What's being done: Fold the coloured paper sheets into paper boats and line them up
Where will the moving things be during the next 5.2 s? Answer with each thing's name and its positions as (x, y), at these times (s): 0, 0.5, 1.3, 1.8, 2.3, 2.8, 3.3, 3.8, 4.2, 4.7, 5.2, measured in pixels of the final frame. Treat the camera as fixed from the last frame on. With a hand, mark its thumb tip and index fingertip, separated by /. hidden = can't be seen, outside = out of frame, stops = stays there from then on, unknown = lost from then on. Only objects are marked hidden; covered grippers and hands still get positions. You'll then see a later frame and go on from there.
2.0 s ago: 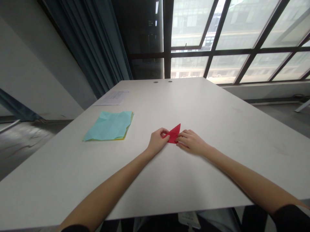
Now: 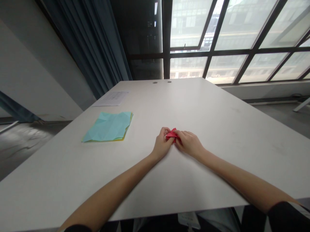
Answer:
red paper boat: (172, 135) (173, 135) (171, 135) (176, 137) (180, 138) (179, 139) (173, 135) (176, 138) stops
left hand: (173, 137)/(171, 133) (172, 140)/(172, 133) (172, 138)/(171, 130) (173, 139)/(171, 130) (176, 138)/(176, 134) (172, 141)/(177, 133) (166, 135)/(171, 129) (169, 140)/(175, 133) (171, 139)/(174, 133) (172, 139)/(174, 139) (172, 141)/(173, 140)
right hand: (177, 139)/(174, 134) (178, 137)/(174, 133) (175, 137)/(171, 133) (180, 135)/(175, 131) (181, 134)/(177, 131) (180, 134)/(177, 132) (179, 134)/(178, 129) (183, 138)/(176, 135) (180, 140)/(175, 137) (178, 139)/(177, 139) (179, 141)/(177, 139)

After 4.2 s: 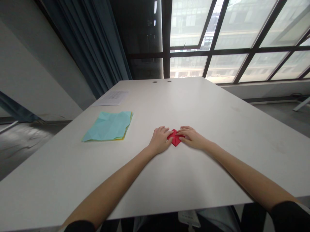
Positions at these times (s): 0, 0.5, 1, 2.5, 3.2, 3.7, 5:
left hand: (172, 138)/(174, 132) (172, 138)/(174, 138) (172, 140)/(174, 139) (169, 137)/(174, 135) (171, 139)/(175, 138) (164, 140)/(169, 136) (169, 136)/(170, 135)

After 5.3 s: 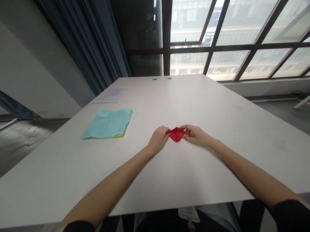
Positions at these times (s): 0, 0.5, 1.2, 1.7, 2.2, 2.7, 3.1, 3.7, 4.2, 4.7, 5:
left hand: (169, 134)/(172, 133) (174, 138)/(174, 136) (177, 139)/(176, 141) (176, 139)/(171, 138) (175, 138)/(173, 138) (175, 130)/(176, 133) (175, 130)/(173, 129) (173, 129)/(176, 127) (176, 132)/(172, 125) (173, 131)/(173, 125) (170, 127)/(170, 122)
right hand: (185, 136)/(179, 130) (184, 136)/(181, 135) (183, 137)/(179, 137) (181, 136)/(179, 136) (182, 135)/(180, 133) (180, 133)/(178, 132) (176, 135)/(176, 130) (183, 128)/(179, 126) (179, 130)/(178, 125) (181, 126)/(180, 128) (182, 125)/(182, 127)

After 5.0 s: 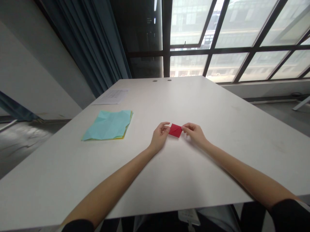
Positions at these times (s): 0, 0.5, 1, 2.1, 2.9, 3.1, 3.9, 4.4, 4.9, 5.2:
red paper boat: (175, 130) (176, 128) (175, 129) (174, 130) (176, 133) (176, 133) (178, 128) (178, 133) (177, 136) (178, 137)
left hand: (170, 129)/(170, 124) (171, 129)/(171, 127) (172, 129)/(171, 125) (172, 130)/(170, 126) (175, 132)/(175, 131) (174, 131)/(175, 132) (172, 130)/(172, 128) (170, 130)/(170, 127) (172, 135)/(175, 133) (174, 137)/(176, 133)
right hand: (182, 127)/(182, 129) (182, 128)/(181, 129) (181, 128)/(180, 129) (177, 133)/(178, 129) (179, 132)/(178, 133) (179, 132)/(178, 133) (181, 133)/(181, 125) (183, 132)/(181, 132) (181, 136)/(180, 134) (181, 138)/(178, 132)

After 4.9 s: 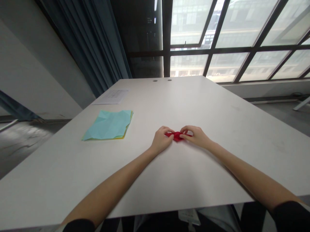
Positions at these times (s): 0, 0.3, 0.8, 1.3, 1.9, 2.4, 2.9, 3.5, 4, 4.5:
red paper boat: (177, 136) (178, 136) (179, 137) (178, 137) (181, 132) (201, 106) (201, 107) (202, 107) stops
left hand: (172, 135)/(175, 133) (174, 137)/(177, 133) (177, 139)/(177, 134) (178, 140)/(177, 134) (181, 139)/(173, 126) (182, 143)/(174, 129) (182, 142)/(174, 130) unknown
right hand: (181, 136)/(180, 134) (181, 138)/(178, 132) (181, 137)/(180, 136) (181, 138)/(180, 137) (185, 132)/(183, 131) (202, 108)/(203, 105) (202, 109)/(203, 106) (202, 106)/(203, 104) (187, 126)/(184, 119) (184, 139)/(179, 129)

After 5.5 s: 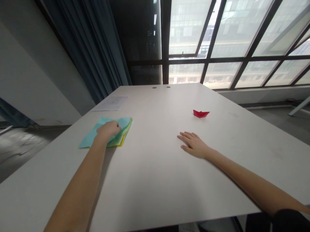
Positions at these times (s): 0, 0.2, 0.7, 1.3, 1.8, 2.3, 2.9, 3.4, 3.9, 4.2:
light blue paper sheet: (106, 130) (105, 129) (154, 139) (168, 142) (176, 142) (176, 138) (176, 139) (176, 138) (177, 143) (178, 142)
right hand: (182, 147)/(178, 137) (182, 147)/(177, 137) (184, 143)/(181, 134) (182, 143)/(181, 141) (187, 141)/(184, 134) (189, 138)/(189, 129) (190, 136)/(189, 130) (191, 134)/(190, 129) (196, 135)/(189, 137) (191, 135)/(186, 135)

